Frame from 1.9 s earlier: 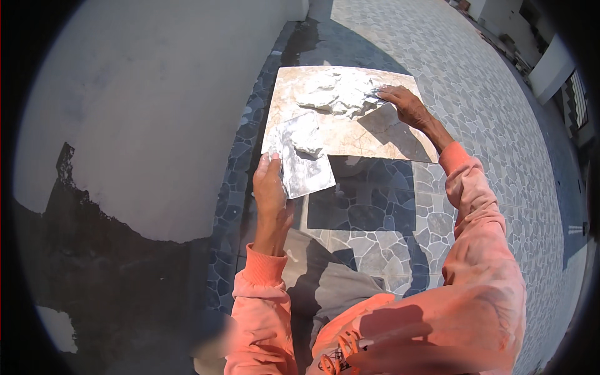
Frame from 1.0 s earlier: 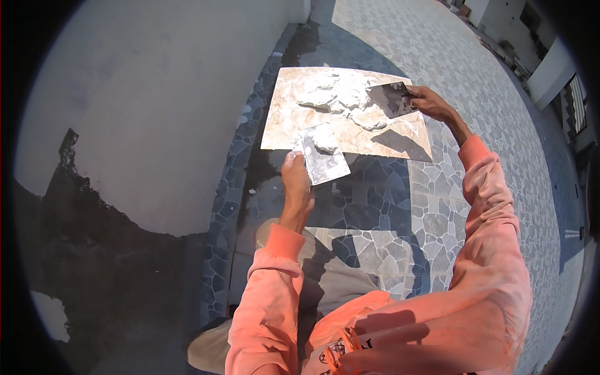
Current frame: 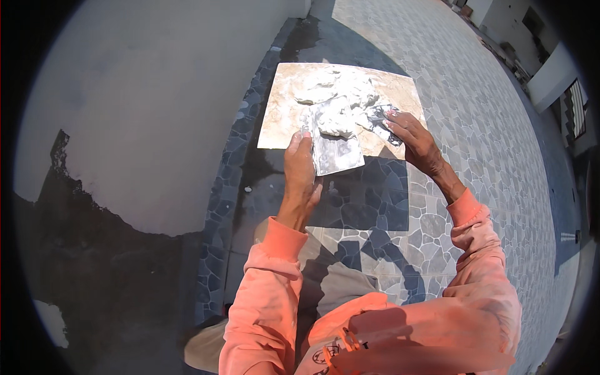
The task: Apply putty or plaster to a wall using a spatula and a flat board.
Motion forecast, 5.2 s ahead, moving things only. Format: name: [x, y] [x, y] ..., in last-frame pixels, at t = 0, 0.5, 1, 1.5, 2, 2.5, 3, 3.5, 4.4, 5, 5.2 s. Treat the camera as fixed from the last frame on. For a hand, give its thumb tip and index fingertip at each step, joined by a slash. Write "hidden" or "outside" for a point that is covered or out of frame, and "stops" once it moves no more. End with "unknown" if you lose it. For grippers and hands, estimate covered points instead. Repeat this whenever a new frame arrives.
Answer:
metal putty plate with rounded corner: [335, 142] [304, 156] [296, 161] [276, 166] [235, 176] [162, 258] [161, 292] [139, 307] [89, 291] [74, 306] [92, 310]
metal scraper with black grip: [380, 122] [404, 135] [353, 119] [355, 110] [330, 82] hidden hidden hidden [108, 272] [63, 258] hidden
left hand: [308, 134]/[317, 126] [276, 148]/[285, 137] [263, 157]/[273, 144] [245, 166]/[255, 152] [211, 181]/[221, 167] [151, 273]/[151, 263] [153, 311]/[152, 303] [137, 326]/[132, 315] [107, 317]/[88, 314] [98, 326]/[78, 320] [105, 324]/[92, 321]
right hand: [404, 135]/[389, 124] [416, 128]/[412, 132] [363, 118]/[359, 115] [365, 113]/[363, 109] [345, 88]/[340, 81] unknown

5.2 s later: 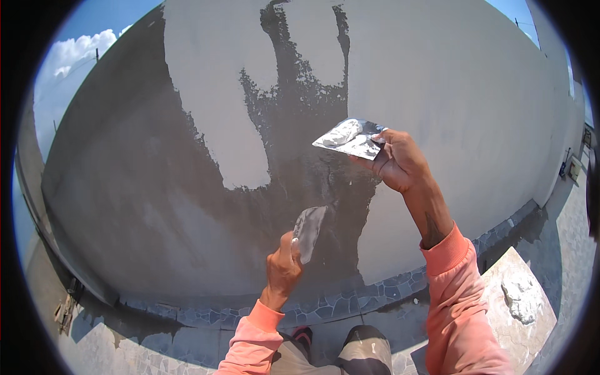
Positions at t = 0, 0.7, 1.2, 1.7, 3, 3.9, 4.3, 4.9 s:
metal putty plate with rounded corner: [308, 232] [294, 247] [287, 238] [311, 244] [324, 252] [328, 255] [329, 241] [328, 245]
metal scraper with black grip: [351, 139] [278, 27] [302, 115] [310, 170] [355, 259] [340, 242] [327, 265] [338, 267]
left hand: [300, 247]/[299, 233] [275, 248]/[282, 252] [267, 243]/[277, 243] [291, 247]/[301, 241] [310, 245]/[317, 243] [315, 251]/[322, 248] [315, 252]/[324, 246] [320, 254]/[327, 249]
right hand: [377, 133]/[365, 129] [280, 44]/[269, 25] [302, 137]/[291, 116] [313, 189]/[301, 170] [365, 247]/[361, 254] [350, 256]/[344, 235] [345, 273]/[331, 260] [356, 275]/[344, 260]

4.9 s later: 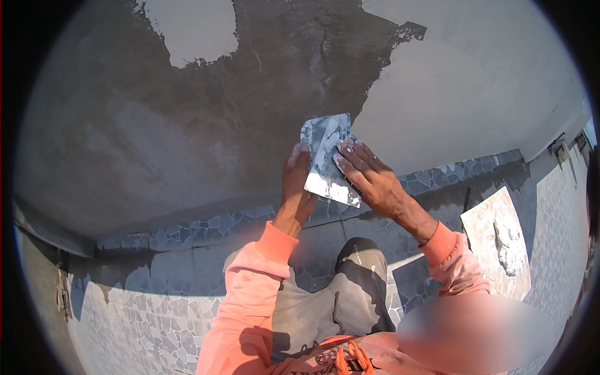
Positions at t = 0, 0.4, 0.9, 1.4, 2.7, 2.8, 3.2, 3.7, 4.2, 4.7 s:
metal putty plate with rounded corner: [317, 136] [322, 156] [323, 149] [334, 168] [306, 139] [306, 136] [366, 150] [370, 163] [339, 156] [320, 146]
metal scraper with black grip: [332, 167] [349, 152] [400, 127] [365, 143] [400, 170] [380, 187] [365, 174] [378, 179] outside hidden
left hand: [305, 148]/[315, 142] [307, 151]/[314, 145] [300, 147]/[307, 140] [320, 157]/[328, 152] [283, 142]/[287, 135] [288, 147]/[286, 138] [336, 174]/[340, 165] [345, 181]/[352, 177] [319, 175]/[324, 163] [304, 165]/[300, 149]
right hand: [354, 179]/[341, 159] [366, 166]/[355, 145] [410, 141]/[403, 138] [382, 130]/[371, 141] [405, 182]/[404, 170] [394, 190]/[388, 182] [379, 173]/[370, 169] [385, 170]/[375, 164] [468, 7]/outside unknown

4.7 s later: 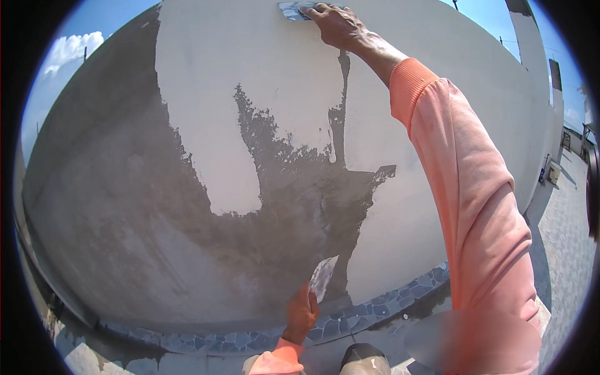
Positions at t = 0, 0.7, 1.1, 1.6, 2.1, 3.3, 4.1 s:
metal putty plate with rounded corner: [322, 278] [305, 281] [299, 285] [315, 279] [300, 282] [292, 278] [295, 279]
metal scraper with black grip: [302, 11] [326, 161] [330, 211] [339, 238] [349, 186] [313, 184] [324, 80]
left hand: [311, 293]/[307, 281] [289, 284]/[293, 283] [281, 289]/[288, 287] [302, 282]/[305, 279] [288, 285]/[290, 278] [280, 281]/[283, 275] [283, 282]/[286, 276]
right hand: [310, 28]/[304, 11] [334, 176]/[324, 160] [333, 225]/[326, 210] [354, 268]/[342, 247] [379, 200]/[360, 182] [328, 198]/[311, 184] [338, 101]/[332, 76]

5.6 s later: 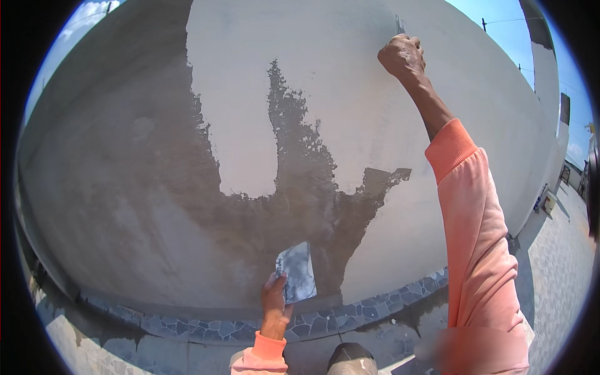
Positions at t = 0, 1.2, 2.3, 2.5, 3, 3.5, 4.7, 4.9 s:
metal putty plate with rounded corner: [296, 273] [296, 273] [294, 273] [296, 272] [303, 259] [288, 266] [308, 274] [307, 274]
metal scraper with black grip: [399, 26] [312, 138] [336, 213] [350, 214] [307, 293] [356, 291] [283, 50] [279, 84]
left hand: [284, 274]/[286, 268] [285, 273]/[286, 269] [280, 274]/[282, 270] [281, 274]/[283, 270] [298, 289]/[295, 278] [281, 275]/[277, 267] [301, 288]/[294, 277] [300, 287]/[294, 275]
right hand: [391, 50]/[405, 42] [334, 159]/[328, 134] [346, 227]/[341, 210] [360, 236]/[353, 225] [333, 294]/[316, 285] [366, 299]/[361, 296] [295, 73]/[292, 53] [285, 108]/[277, 85]

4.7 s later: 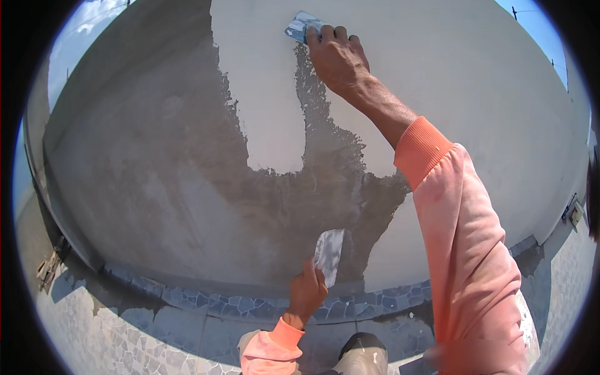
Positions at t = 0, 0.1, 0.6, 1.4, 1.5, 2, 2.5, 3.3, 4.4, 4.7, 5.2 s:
metal putty plate with rounded corner: [328, 256] [327, 256] [330, 258] [330, 258] [328, 258] [331, 257] [313, 257] [308, 252] [291, 241] [302, 238] [310, 247]
metal scraper with black grip: [307, 29] [305, 62] [387, 22] [362, 0] [347, 12] [345, 121] [350, 162] [365, 246] [332, 257] [330, 230] [292, 37]
left hand: [320, 269]/[313, 258] [319, 268]/[314, 256] [320, 269]/[316, 258] [320, 268]/[315, 256] [320, 268]/[316, 256] [322, 267]/[317, 255] [297, 256]/[300, 255] [296, 253]/[301, 246] [294, 266]/[284, 259] [305, 261]/[298, 249] [304, 261]/[297, 251]
right hand: [321, 52]/[317, 32] [312, 87]/[304, 64] [380, 52]/[388, 35] [371, 28]/outside [368, 33]/[357, 8] [357, 138]/[343, 120] [368, 188]/[357, 170] [390, 257]/[367, 242] [341, 267]/[337, 265] [344, 233]/[337, 231] [317, 65]/[309, 41]

